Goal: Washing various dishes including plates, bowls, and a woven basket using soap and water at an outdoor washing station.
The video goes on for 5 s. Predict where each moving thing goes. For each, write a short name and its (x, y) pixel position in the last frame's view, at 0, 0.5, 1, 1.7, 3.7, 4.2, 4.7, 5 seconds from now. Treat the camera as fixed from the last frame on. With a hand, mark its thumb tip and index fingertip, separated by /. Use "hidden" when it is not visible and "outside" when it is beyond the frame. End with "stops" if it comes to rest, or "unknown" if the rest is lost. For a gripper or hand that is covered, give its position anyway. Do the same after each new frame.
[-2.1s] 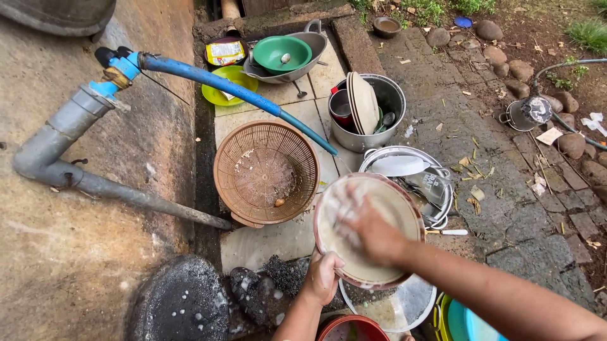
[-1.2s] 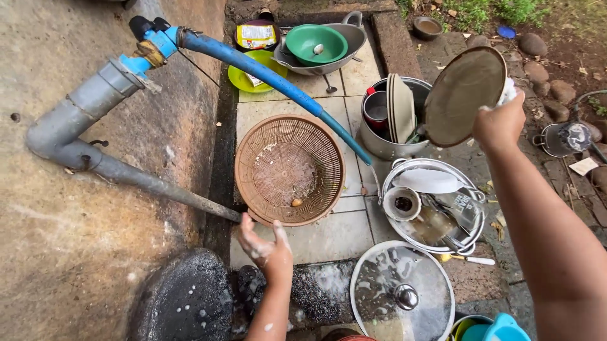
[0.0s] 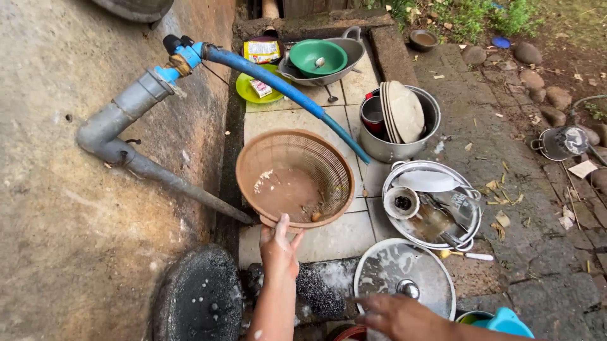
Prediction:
brown plastic woven basket: (295, 180) (385, 250) (378, 235) (371, 218) (323, 221) (331, 219) (305, 212) (318, 213)
soapy white dishcloth: (377, 333) (456, 229) (443, 220) (430, 209) hidden hidden hidden (385, 339)
left hand: (283, 214)/(281, 217) (313, 275)/(289, 255) (310, 255)/(304, 240) (291, 246)/(289, 239) (302, 261)/(273, 228) (287, 263)/(285, 221) (280, 263)/(260, 225) (289, 258)/(273, 237)
right hand: (365, 329)/(352, 310) (454, 219)/(451, 219) unknown

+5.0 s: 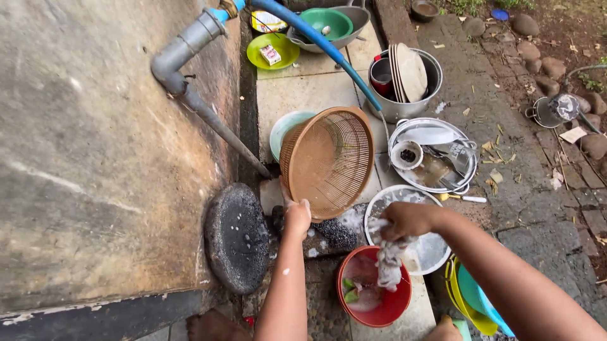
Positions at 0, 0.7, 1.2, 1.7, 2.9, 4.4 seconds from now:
brown plastic woven basket: (327, 164) (398, 160) (414, 167) (398, 163) (400, 153) (399, 156)
soapy white dishcloth: (390, 258) (383, 126) (363, 174) (392, 153) (366, 183) (405, 162)
left hand: (302, 203)/(287, 187) (363, 216)/(347, 214) (374, 217)/(366, 214) (366, 216)/(362, 213) (351, 200)/(334, 169) (352, 207)/(340, 165)
right hand: (384, 242)/(386, 238) (380, 130)/(389, 133) (364, 168)/(368, 155) (387, 145)/(400, 147) (373, 192)/(366, 174) (395, 174)/(393, 167)

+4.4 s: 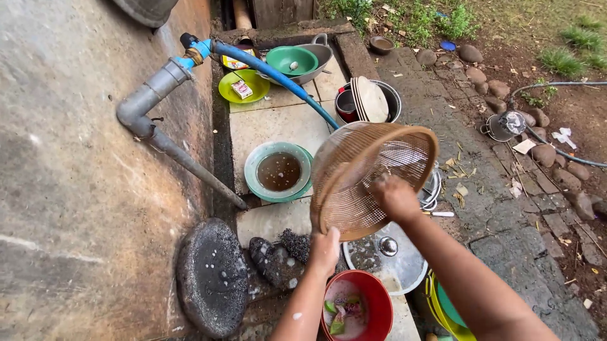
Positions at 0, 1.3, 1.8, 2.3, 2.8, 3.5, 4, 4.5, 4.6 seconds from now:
brown plastic woven basket: (372, 180) (357, 179) (356, 178) (340, 169) (325, 222) (305, 196) (306, 194) (329, 196) (338, 199)
soapy white dishcloth: (379, 184) (365, 202) (328, 224) (365, 209) (356, 252) (342, 322) (344, 327) (354, 170) (348, 183)
left hand: (332, 232)/(317, 192) (319, 223)/(313, 212) (317, 222)/(303, 203) (353, 234)/(342, 211) (294, 210)/(298, 206) (278, 195)/(282, 200) (275, 196)/(279, 200) (298, 198)/(307, 205) (306, 197)/(316, 204)
right hand: (371, 196)/(368, 190) (350, 206)/(350, 199) (333, 234)/(330, 218) (374, 217)/(369, 212) (391, 268)/(381, 262) (340, 307)/(345, 310) (343, 306)/(339, 291) (341, 194)/(346, 174) (333, 201)/(332, 194)

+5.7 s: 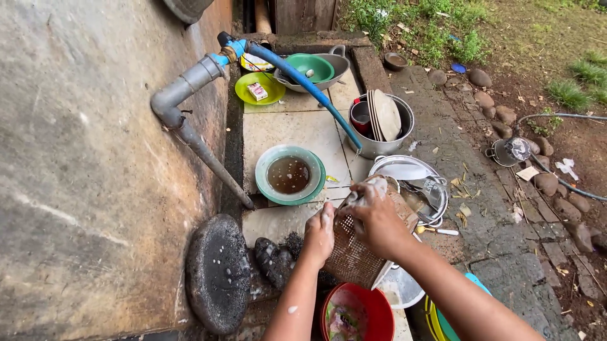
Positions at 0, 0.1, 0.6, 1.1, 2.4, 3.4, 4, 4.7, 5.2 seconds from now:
brown plastic woven basket: (368, 235) (363, 240) (362, 236) (366, 238) (370, 220) (379, 226) (391, 230) (392, 255) (391, 253)
soapy white dishcloth: (370, 189) (369, 186) (367, 197) (382, 185) (361, 210) (391, 176) (424, 169) (388, 194) (416, 190)
left hand: (331, 215)/(334, 203) (333, 214)/(336, 203) (333, 219)/(338, 205) (335, 224)/(337, 206) (332, 188)/(346, 195) (354, 219)/(354, 226) (335, 216)/(337, 229) (342, 207)/(345, 211) (339, 196)/(349, 213)
right hand: (359, 213)/(347, 209) (363, 210)/(359, 195) (371, 211)/(362, 210) (385, 201)/(371, 195) (355, 226)/(347, 224) (399, 199)/(385, 190) (430, 168)/(414, 169) (384, 207)/(379, 183) (404, 196)/(394, 189)

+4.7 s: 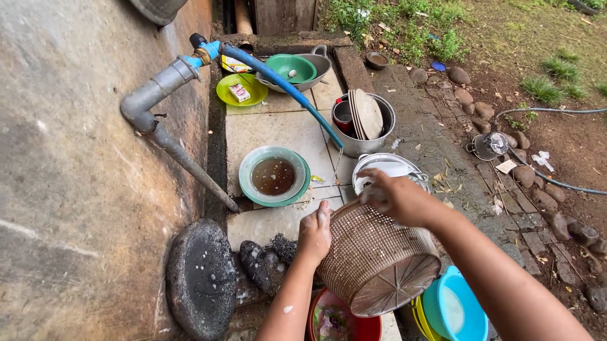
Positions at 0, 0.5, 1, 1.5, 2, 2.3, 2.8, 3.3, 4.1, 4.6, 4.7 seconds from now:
brown plastic woven basket: (377, 256) (376, 254) (373, 241) (378, 258) (375, 250) (381, 258) (376, 262) (376, 259) (378, 261) (362, 236) (359, 234)
soapy white dishcloth: (371, 196) (398, 191) (429, 198) (379, 194) (407, 192) (381, 193) (398, 201) (396, 196) (389, 193) (427, 217) (423, 219)
left hand: (327, 210)/(331, 214) (323, 200)/(334, 216) (304, 197)/(318, 211) (338, 208)/(336, 225) (331, 205)/(329, 229) (348, 205)/(340, 229) (344, 208)/(338, 231) (340, 203)/(339, 228) (338, 208)/(337, 228) (306, 199)/(314, 211) (299, 194)/(308, 207)
right hand: (368, 209)/(363, 185) (387, 198)/(377, 190) (415, 186)/(411, 188) (376, 200)/(372, 192) (405, 198)/(399, 187) (379, 196)/(374, 183) (399, 206)/(400, 194) (404, 207)/(400, 198) (386, 200)/(388, 196) (406, 196)/(407, 192) (406, 202)/(407, 197)

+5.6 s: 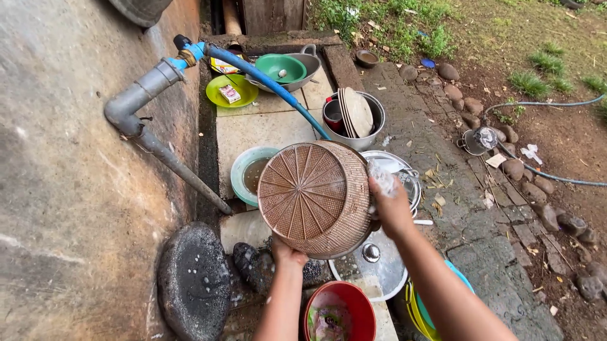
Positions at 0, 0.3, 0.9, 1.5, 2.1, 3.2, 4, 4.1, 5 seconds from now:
brown plastic woven basket: (316, 199) (316, 187) (311, 191) (341, 201) (341, 215) (336, 212) (360, 196) (345, 196) (345, 205)
soapy white dishcloth: (381, 179) (338, 212) (369, 174) (386, 184) (330, 228) (406, 219) (336, 234) (330, 234) (325, 266)
left hand: (268, 218)/(284, 220) (273, 217)/(289, 221) (257, 214)/(272, 212) (287, 210)/(300, 212) (284, 205)/(295, 219) (270, 228)/(291, 219) (329, 234)/(319, 227) (314, 240)/(307, 231) (310, 233)/(308, 221)
right hand: (373, 176)/(378, 179) (335, 225)/(342, 213) (375, 192)/(372, 174) (354, 195)/(355, 184) (329, 228)/(319, 211) (394, 210)/(386, 217) (334, 253)/(327, 245) (333, 256)/(333, 243) (321, 261)/(314, 241)

